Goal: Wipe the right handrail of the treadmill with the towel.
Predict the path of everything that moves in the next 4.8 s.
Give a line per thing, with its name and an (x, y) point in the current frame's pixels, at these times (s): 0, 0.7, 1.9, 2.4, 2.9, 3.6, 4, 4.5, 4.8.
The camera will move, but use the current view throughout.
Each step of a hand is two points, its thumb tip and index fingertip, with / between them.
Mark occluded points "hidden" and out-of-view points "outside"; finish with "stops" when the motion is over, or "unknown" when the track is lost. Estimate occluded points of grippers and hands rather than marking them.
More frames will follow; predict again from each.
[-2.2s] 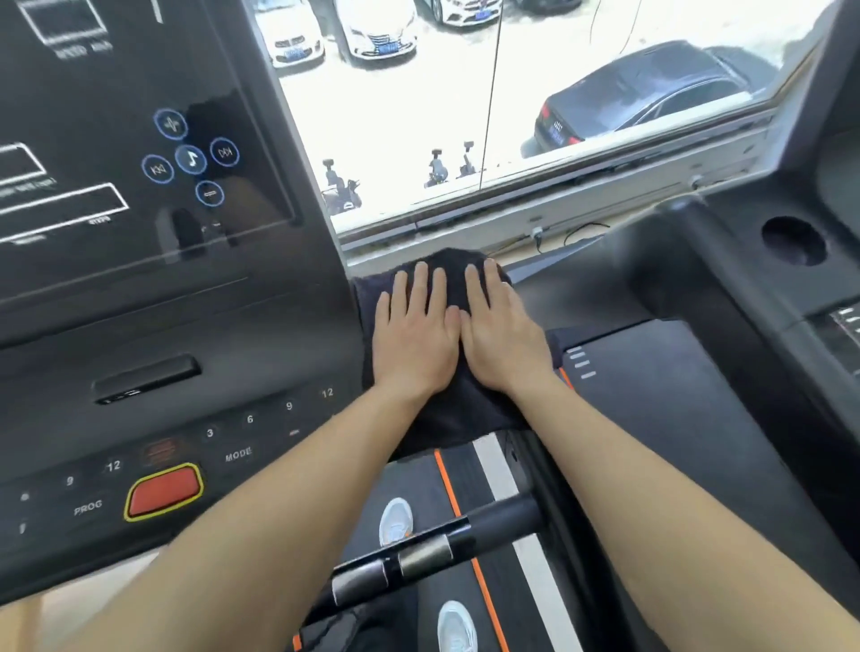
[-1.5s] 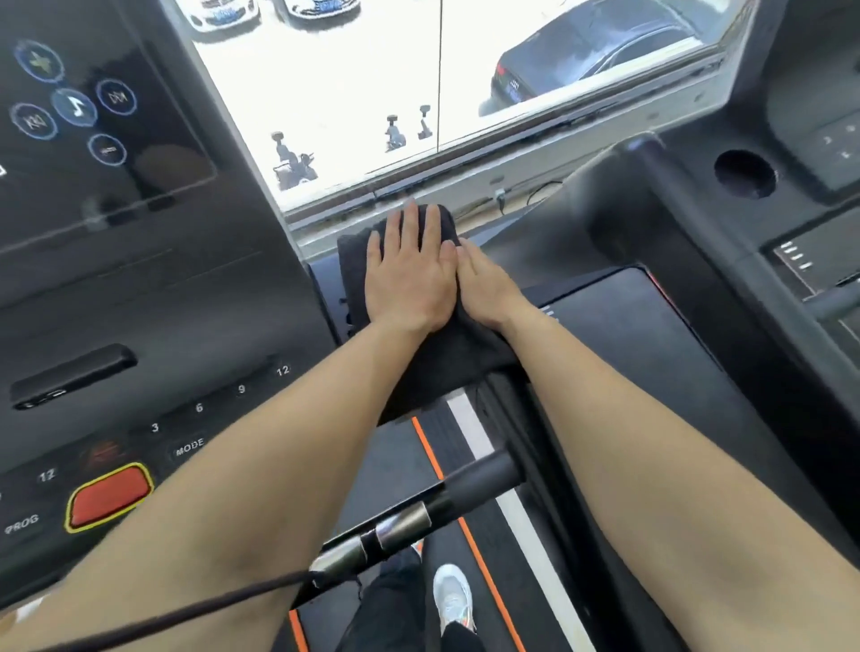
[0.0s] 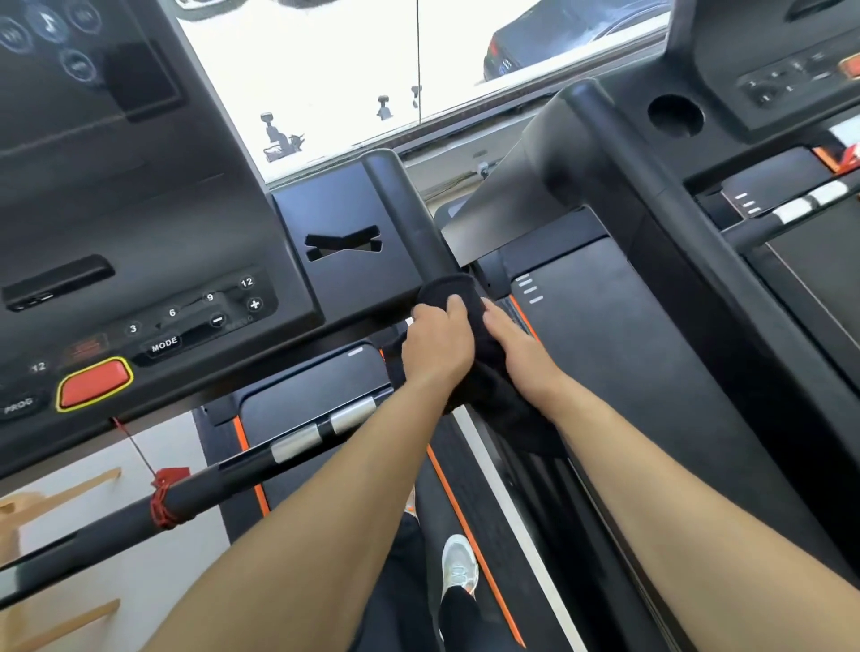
black towel: (484, 366) (543, 461) (579, 529) (572, 516) (596, 560) outside outside outside outside
left hand: (448, 298)/(435, 317) (516, 429)/(477, 404) (552, 482)/(519, 461) (535, 467)/(516, 454) (563, 510)/(550, 501) outside outside/(588, 611) outside outside
right hand: (480, 319)/(462, 306) (542, 421)/(524, 394) (557, 468)/(540, 478) (548, 458)/(527, 464) (586, 529)/(560, 528) outside outside outside outside

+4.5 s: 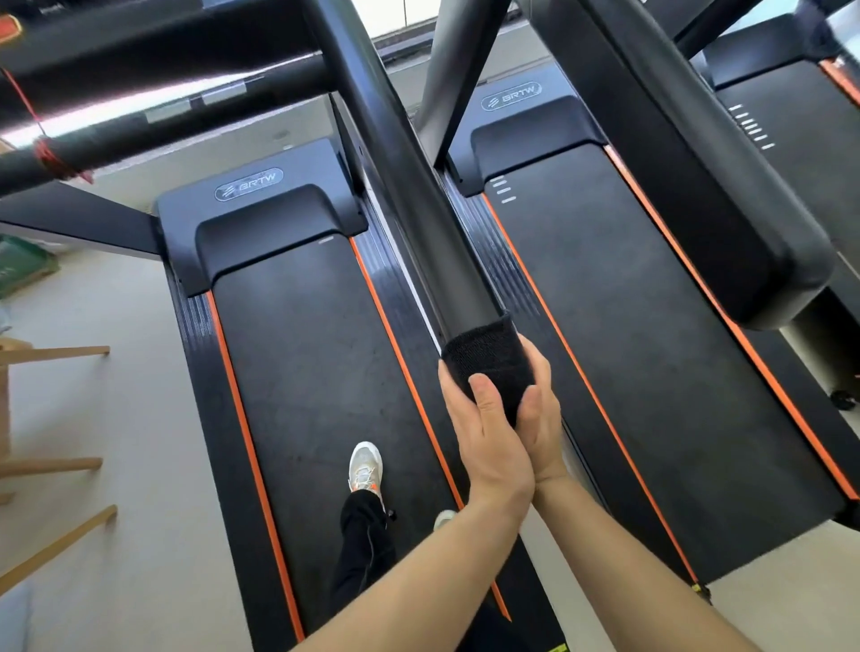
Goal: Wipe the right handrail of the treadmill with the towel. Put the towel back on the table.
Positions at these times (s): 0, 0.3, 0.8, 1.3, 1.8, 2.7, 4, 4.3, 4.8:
black towel: (496, 384) (480, 373) (485, 375) (462, 403) outside outside outside outside outside
left hand: (476, 374)/(449, 348) (449, 355)/(484, 343) (445, 336)/(481, 345) (415, 420)/(414, 426) outside unknown
right hand: (516, 371)/(509, 333) (493, 358)/(491, 302) (504, 372)/(503, 329) (440, 423)/(398, 352) (41, 594)/(7, 589) unknown

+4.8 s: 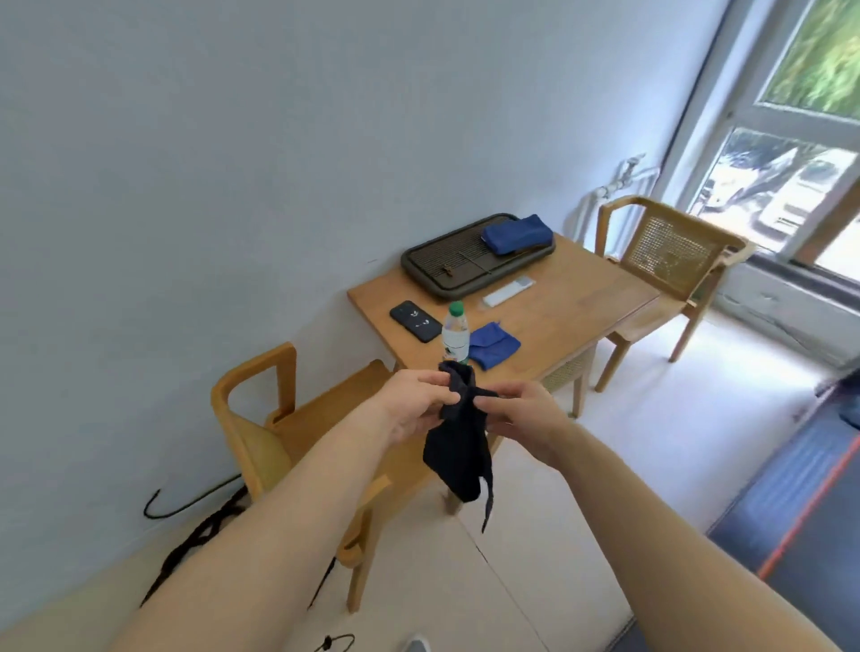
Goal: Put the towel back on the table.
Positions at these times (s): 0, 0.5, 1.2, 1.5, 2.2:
black towel: (461, 437) (555, 349) (595, 278) (562, 246) (544, 308)
left hand: (456, 400)/(463, 382) (572, 327)/(568, 322) (562, 277)/(549, 254) (531, 239)/(530, 230) (548, 334)/(545, 327)
right hand: (476, 407)/(466, 402) (573, 334)/(564, 322) (600, 244)/(595, 252) (569, 213)/(563, 218) (570, 313)/(572, 313)

